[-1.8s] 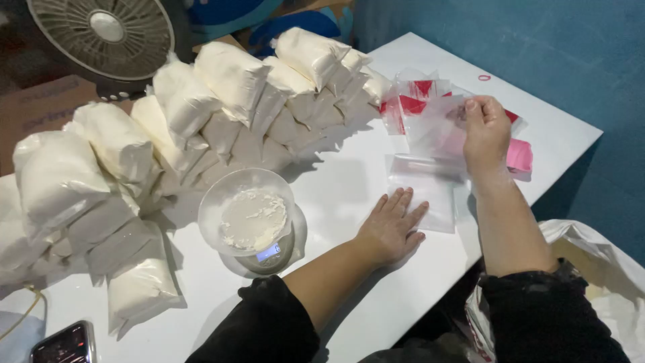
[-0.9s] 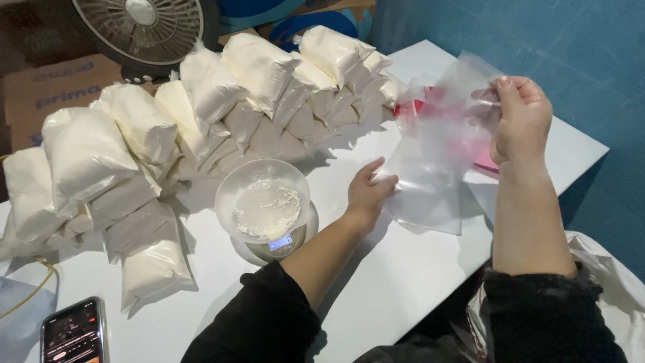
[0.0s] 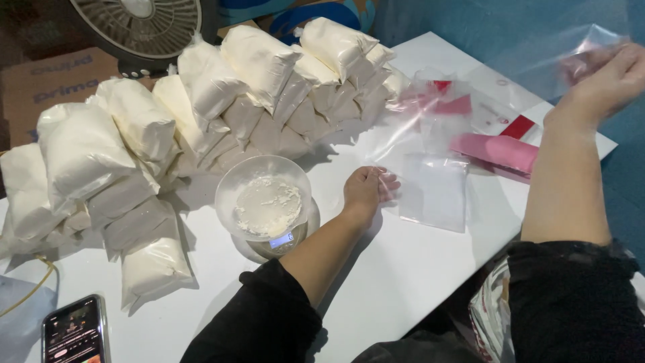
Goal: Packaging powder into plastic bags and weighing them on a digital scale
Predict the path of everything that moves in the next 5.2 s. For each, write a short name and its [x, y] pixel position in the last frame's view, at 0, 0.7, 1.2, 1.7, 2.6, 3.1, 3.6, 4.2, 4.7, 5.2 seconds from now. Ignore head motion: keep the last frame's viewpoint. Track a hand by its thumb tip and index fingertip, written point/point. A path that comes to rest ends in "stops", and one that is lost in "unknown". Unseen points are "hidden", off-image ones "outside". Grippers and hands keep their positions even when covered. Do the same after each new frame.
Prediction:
clear empty plastic bag: [474, 111] [413, 185] [436, 203] [354, 269] [348, 236] [358, 235] [355, 233] [353, 228] [355, 227] [356, 223]
left hand: [374, 169]/[385, 174] [389, 175]/[385, 176] [402, 163]/[394, 143] [325, 257]/[316, 233] [313, 268]/[309, 242] [315, 269]/[309, 243] [340, 287]/[333, 270] [321, 271]/[322, 268] [329, 281]/[328, 279] [328, 273]/[329, 277]
right hand: [629, 57]/[607, 57] [411, 155]/[412, 153] [417, 153]/[424, 141] [356, 324]/[346, 282] [330, 287]/[332, 281] [335, 284]/[343, 284] [336, 283]/[347, 284] [329, 281]/[337, 276] [332, 283]/[339, 280] [335, 279]/[339, 275]

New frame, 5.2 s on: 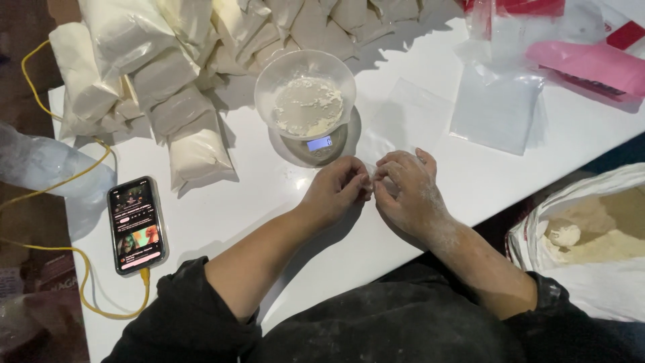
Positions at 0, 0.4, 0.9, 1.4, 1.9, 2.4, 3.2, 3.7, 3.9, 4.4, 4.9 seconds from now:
clear empty plastic bag: [405, 126] [403, 127] [403, 130] [401, 127] [389, 126] [372, 137] [371, 140] [374, 149] [384, 150] [373, 155] [393, 151]
left hand: [368, 176]/[369, 181] [368, 180]/[364, 181] [366, 186]/[362, 176] [369, 184]/[363, 179] [372, 185]/[363, 183] [375, 190]/[370, 189] [376, 193]/[377, 187] [361, 187]/[362, 175] [354, 187]/[361, 177] [361, 179]/[365, 177] [355, 176]/[351, 170]
right hand: [374, 184]/[379, 181] [372, 182]/[377, 180] [377, 174]/[377, 177] [371, 189]/[375, 183] [377, 186]/[381, 178] [383, 187]/[384, 182] [381, 180]/[383, 176] [376, 174]/[383, 177] [383, 173]/[386, 179] [397, 174]/[388, 162] [389, 173]/[395, 156]

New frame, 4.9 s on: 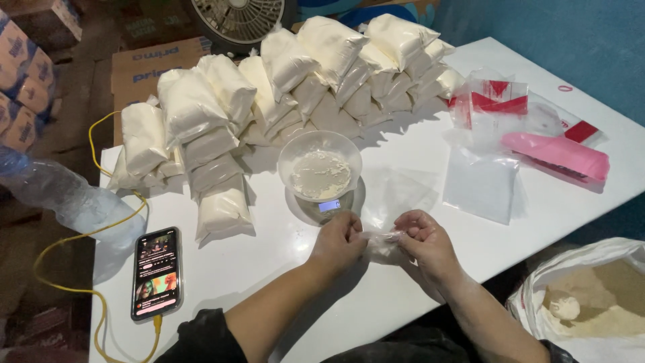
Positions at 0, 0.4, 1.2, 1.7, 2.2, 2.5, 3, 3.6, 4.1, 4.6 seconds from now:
clear empty plastic bag: [395, 217] [386, 213] [386, 220] [386, 233] [384, 221] [380, 224] stops
left hand: [362, 238]/[358, 232] [357, 235]/[361, 219] [360, 234]/[360, 215] [381, 254]/[373, 228] [368, 247]/[360, 242] [364, 247]/[360, 238] [362, 247]/[363, 231] stops
right hand: [392, 237]/[397, 222] [385, 247]/[390, 228] [391, 239]/[395, 225] [392, 235]/[396, 225] [392, 230]/[404, 240] [401, 233]/[400, 218] [401, 229]/[395, 221] [386, 238]/[384, 231] [390, 245]/[382, 233] [387, 245]/[384, 233]

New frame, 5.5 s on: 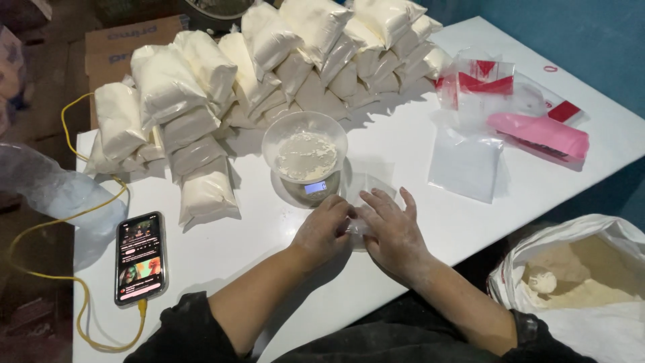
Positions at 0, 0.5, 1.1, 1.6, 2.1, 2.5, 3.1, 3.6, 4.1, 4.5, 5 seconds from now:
clear empty plastic bag: [365, 207] [366, 205] [370, 205] [372, 197] [369, 215] [367, 215] [370, 215] [366, 212] [366, 211] [361, 205] [348, 201]
left hand: [348, 231]/[353, 216] [350, 229]/[352, 215] [351, 229]/[347, 220] [364, 226]/[359, 221] [360, 217]/[359, 217] [372, 232]/[364, 198] [356, 233]/[360, 194] [361, 226]/[357, 215] [356, 217]/[350, 214] [360, 225]/[359, 215] [371, 237]/[367, 225]
right hand: [367, 234]/[356, 210] [369, 232]/[360, 215] [369, 236]/[360, 213] [367, 233]/[359, 213] [386, 226]/[378, 209] [385, 215]/[371, 196] [390, 211]/[384, 202] [376, 224]/[368, 207] [364, 221]/[371, 216] [362, 232]/[368, 216] [364, 235]/[359, 210]

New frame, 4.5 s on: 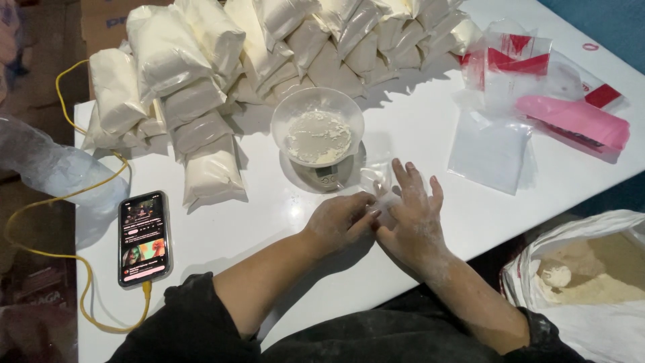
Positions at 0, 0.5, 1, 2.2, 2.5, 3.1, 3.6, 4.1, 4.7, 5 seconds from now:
clear empty plastic bag: [377, 192] [362, 187] [364, 177] [375, 181] [371, 182] stops
left hand: [375, 213]/[374, 201] [386, 227]/[382, 213] [379, 206]/[376, 190] [385, 217]/[386, 205] [382, 222]/[379, 209] [380, 219]/[379, 203] stops
right hand: [376, 219]/[384, 203] [378, 223]/[373, 196] [360, 227]/[362, 221] [369, 232]/[374, 222] [364, 236]/[374, 228] [361, 236]/[373, 230] [362, 235]/[375, 233] [365, 235]/[376, 235] stops

